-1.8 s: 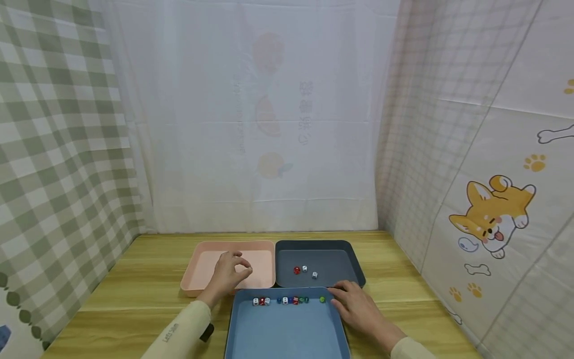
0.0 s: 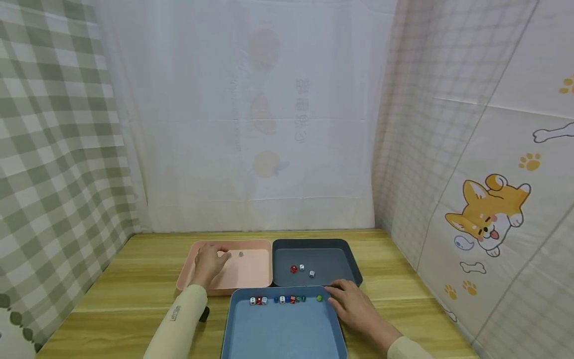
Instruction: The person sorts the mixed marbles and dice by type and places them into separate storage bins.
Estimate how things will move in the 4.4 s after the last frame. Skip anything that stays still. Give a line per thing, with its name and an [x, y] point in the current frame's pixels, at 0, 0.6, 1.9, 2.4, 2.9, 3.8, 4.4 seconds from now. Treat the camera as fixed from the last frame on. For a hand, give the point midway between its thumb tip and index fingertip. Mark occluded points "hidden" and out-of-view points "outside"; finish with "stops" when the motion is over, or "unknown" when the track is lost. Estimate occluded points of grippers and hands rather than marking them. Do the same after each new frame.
left hand: [233, 255] [240, 255] [257, 272] [259, 277] [262, 285] [257, 304] [256, 309]

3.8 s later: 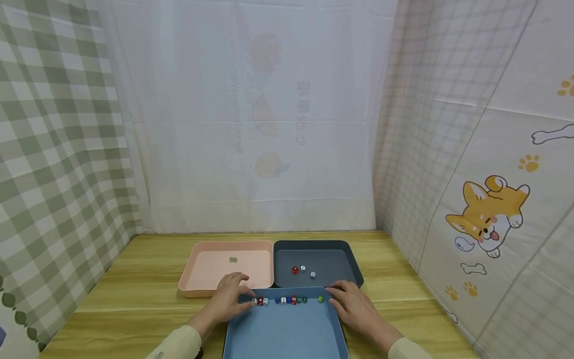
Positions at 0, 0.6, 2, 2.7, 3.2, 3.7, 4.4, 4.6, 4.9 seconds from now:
white die: [255, 301] [254, 303] [276, 260] [288, 253] [291, 264] stops
left hand: [258, 305] [258, 309] [281, 265] [293, 257] [293, 258] [285, 251] [280, 267] [279, 278] [279, 294]

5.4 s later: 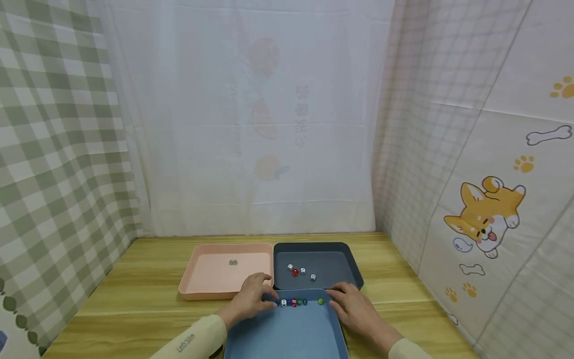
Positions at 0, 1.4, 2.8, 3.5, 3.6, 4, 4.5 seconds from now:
blue glass marble: [277, 302] [278, 302] [235, 263] [229, 261] [234, 264] stops
left hand: [281, 307] [282, 308] [238, 264] [234, 263] [234, 262] [234, 260] [250, 255]

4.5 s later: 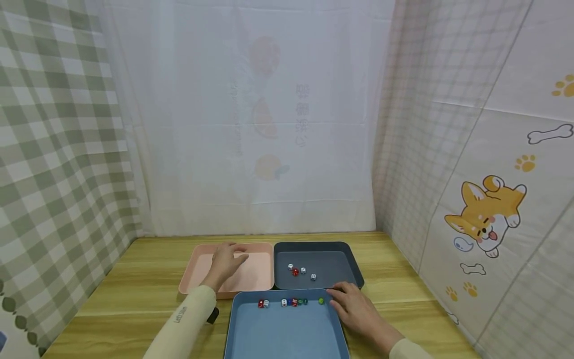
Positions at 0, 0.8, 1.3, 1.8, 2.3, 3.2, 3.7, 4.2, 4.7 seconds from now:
lime green marble: [321, 301] [321, 301] [321, 301] [321, 301] [321, 305] [320, 295] [302, 269] [274, 257] [245, 253]
left hand: [250, 255] [301, 272] [322, 295] [325, 304] [328, 310] [326, 300] [307, 275] [279, 261] [250, 255]

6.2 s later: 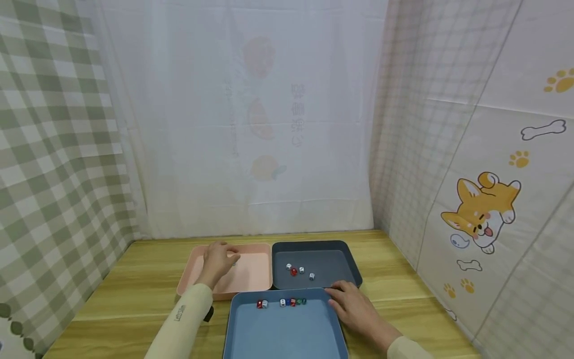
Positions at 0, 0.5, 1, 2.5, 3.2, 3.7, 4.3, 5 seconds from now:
dark green glass marble: [304, 301] [304, 301] [304, 301] [304, 302] [305, 297] [299, 284] [283, 269] [254, 256]
left hand: [243, 256] [267, 257] [305, 287] [311, 308] [311, 303] [304, 289] [288, 273] [259, 259]

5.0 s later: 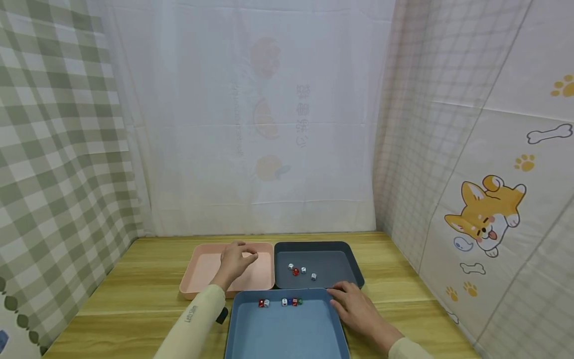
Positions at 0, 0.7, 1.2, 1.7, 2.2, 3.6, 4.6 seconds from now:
dark green glass marble: [257, 255] [237, 256] [234, 259] [240, 258] stops
left hand: [261, 258] [240, 259] [239, 263] [237, 260] [235, 261] [239, 297] [240, 315]
right hand: [335, 299] [334, 299] [335, 298] [334, 298] [335, 298] [334, 299] [314, 290]

